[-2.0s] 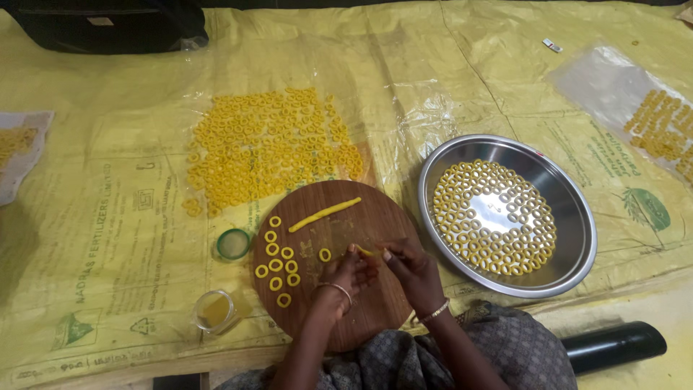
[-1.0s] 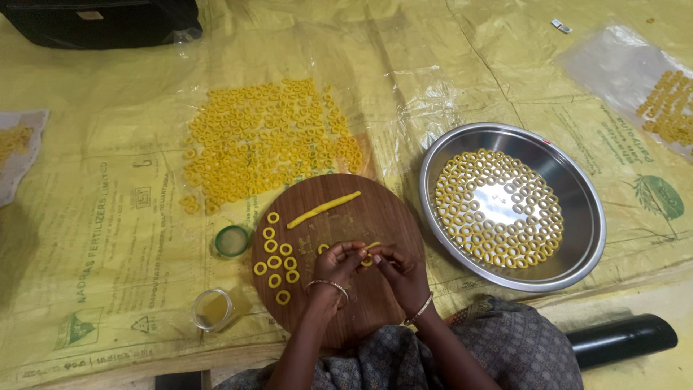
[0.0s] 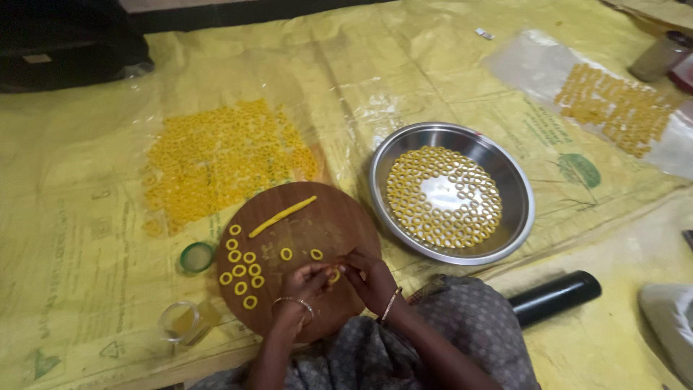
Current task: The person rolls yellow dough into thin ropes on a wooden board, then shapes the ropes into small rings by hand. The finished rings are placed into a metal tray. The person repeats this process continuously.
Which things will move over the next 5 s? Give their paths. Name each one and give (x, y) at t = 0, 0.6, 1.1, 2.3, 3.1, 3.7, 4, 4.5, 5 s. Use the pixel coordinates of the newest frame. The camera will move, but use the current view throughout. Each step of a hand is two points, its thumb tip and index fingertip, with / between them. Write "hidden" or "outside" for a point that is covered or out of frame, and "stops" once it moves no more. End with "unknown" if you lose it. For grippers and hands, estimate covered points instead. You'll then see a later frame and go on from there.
left hand: (328, 270)/(330, 268) (338, 269)/(336, 265) (339, 267)/(334, 263) (324, 262)/(327, 261) (333, 265)/(333, 257) stops

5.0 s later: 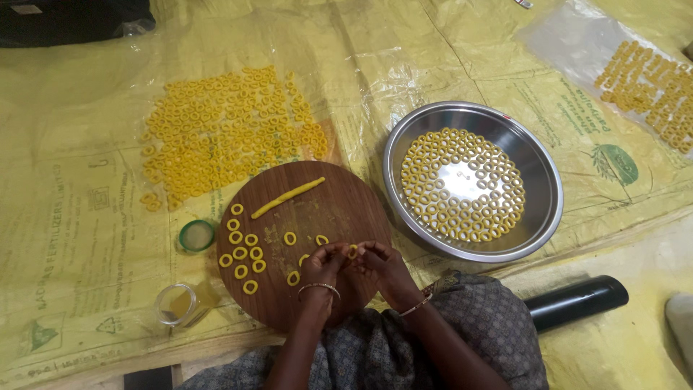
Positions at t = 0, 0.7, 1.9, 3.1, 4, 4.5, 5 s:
yellow dough ring: (353, 251) (360, 247) (364, 249) (509, 187) (483, 188) stops
left hand: (345, 247)/(346, 244) (349, 251)/(344, 237) (421, 327)/(430, 310) (352, 249)/(354, 238) (346, 245)/(351, 233) stops
right hand: (363, 251)/(357, 248) (371, 249)/(365, 246) (372, 250)/(366, 249) (507, 186)/(509, 182) (485, 188)/(487, 190) (493, 193)/(488, 187) (489, 199)/(482, 194)

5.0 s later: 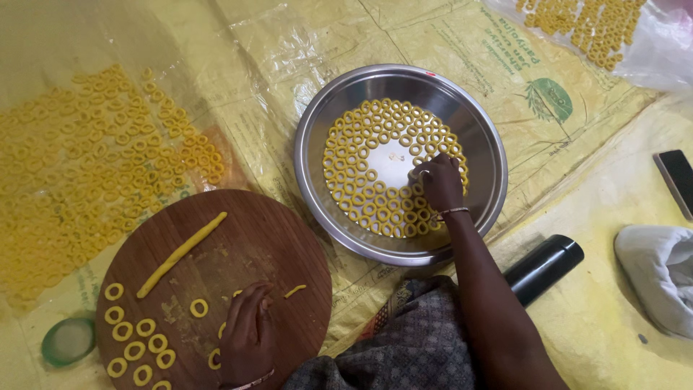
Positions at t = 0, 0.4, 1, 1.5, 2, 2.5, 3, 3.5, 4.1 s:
yellow dough ring: (238, 296) (238, 296) (238, 296) (238, 301) (249, 281) stops
left hand: (263, 303)/(265, 284) (262, 306)/(264, 284) (222, 312)/(212, 296) (196, 315)/(192, 304) (243, 297)/(232, 287) (228, 298)/(229, 287) (237, 301)/(232, 281) (232, 299)/(226, 283) (236, 293)/(231, 278)
right hand: (425, 176)/(416, 173) (429, 177)/(417, 171) (392, 176)/(385, 173) (230, 309)/(231, 299) (243, 289)/(245, 282) (247, 287)/(242, 282) (249, 283)/(246, 278) (249, 281)/(246, 277) (255, 284)/(251, 274)

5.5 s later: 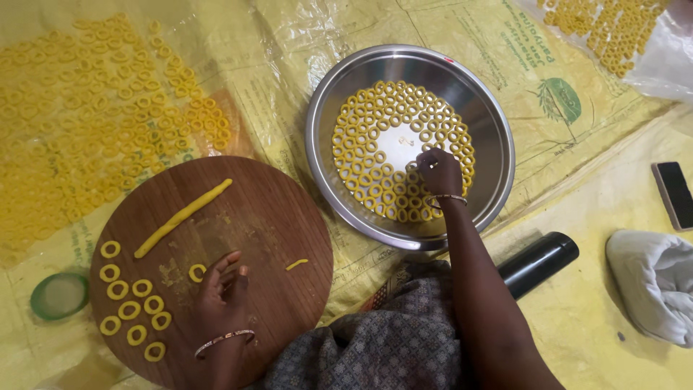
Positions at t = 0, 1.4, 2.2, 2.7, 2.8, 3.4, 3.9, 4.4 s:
yellow dough ring: hidden hidden (209, 315) (210, 320) (218, 316) (415, 165) (394, 166) hidden
left hand: (245, 272)/(237, 257) (244, 271)/(238, 255) (151, 286)/(149, 274) (133, 298)/(132, 284) (132, 295)/(133, 282) (171, 276)/(171, 267) (165, 277)/(164, 266) (130, 299)/(128, 285)
right hand: (420, 159)/(421, 158) (408, 170)/(415, 169) (311, 235)/(306, 229) (223, 320)/(206, 311) (227, 314)/(216, 304) (413, 157)/(416, 156) (402, 155)/(401, 148) (219, 334)/(193, 325)

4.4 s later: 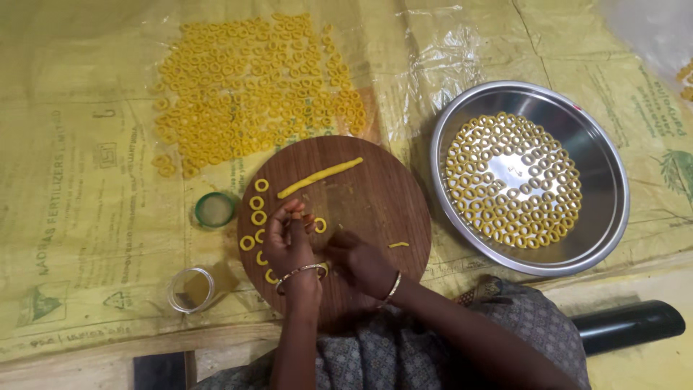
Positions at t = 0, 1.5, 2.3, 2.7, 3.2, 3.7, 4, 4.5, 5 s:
yellow dough ring: (323, 269) (496, 181) (497, 175) hidden hidden hidden hidden hidden hidden
yellow dough ring: (319, 225) (319, 225) (319, 225) (319, 225) (323, 225) (511, 166) (517, 161) hidden hidden
left hand: (296, 213)/(295, 203) (319, 215)/(318, 206) (317, 215)/(315, 207) (304, 212)/(303, 204) (303, 210)/(301, 200) (311, 215)/(310, 205) (318, 214)/(316, 204) stops
right hand: (338, 267)/(323, 252) (505, 180)/(499, 177) (501, 175)/(504, 172) (499, 158)/(496, 151) (330, 221)/(326, 213) (515, 164)/(522, 162) (509, 156)/(513, 157) (510, 161)/(513, 161) (500, 173)/(505, 176)

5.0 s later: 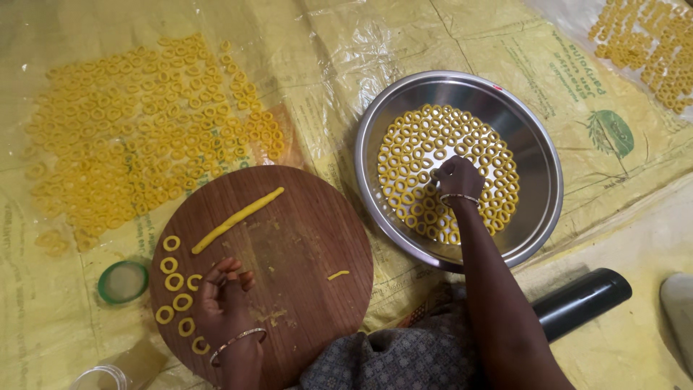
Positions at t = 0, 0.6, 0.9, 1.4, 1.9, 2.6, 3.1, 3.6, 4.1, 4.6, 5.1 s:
long yellow dough rope: (238, 218) (238, 218) (238, 218) (238, 218) (242, 218) (262, 243) (308, 256) (300, 210) (305, 257) (319, 240) (302, 257)
left hand: (232, 274)/(231, 262) (229, 274)/(227, 262) (224, 274)/(221, 263) (177, 295)/(168, 282) (25, 386)/(17, 365) (90, 340)/(84, 323) (83, 358)/(83, 338) (121, 320)/(127, 300) (150, 302)/(154, 285) stops
right hand: (437, 172)/(442, 175) (445, 166)/(441, 156) (442, 166)/(438, 157) (333, 277)/(331, 273) (233, 221)/(224, 218) (250, 261)/(235, 252) (300, 282)/(277, 264) (242, 215)/(231, 181) (278, 305)/(260, 276) (318, 224)/(315, 219) (280, 277)/(273, 237)

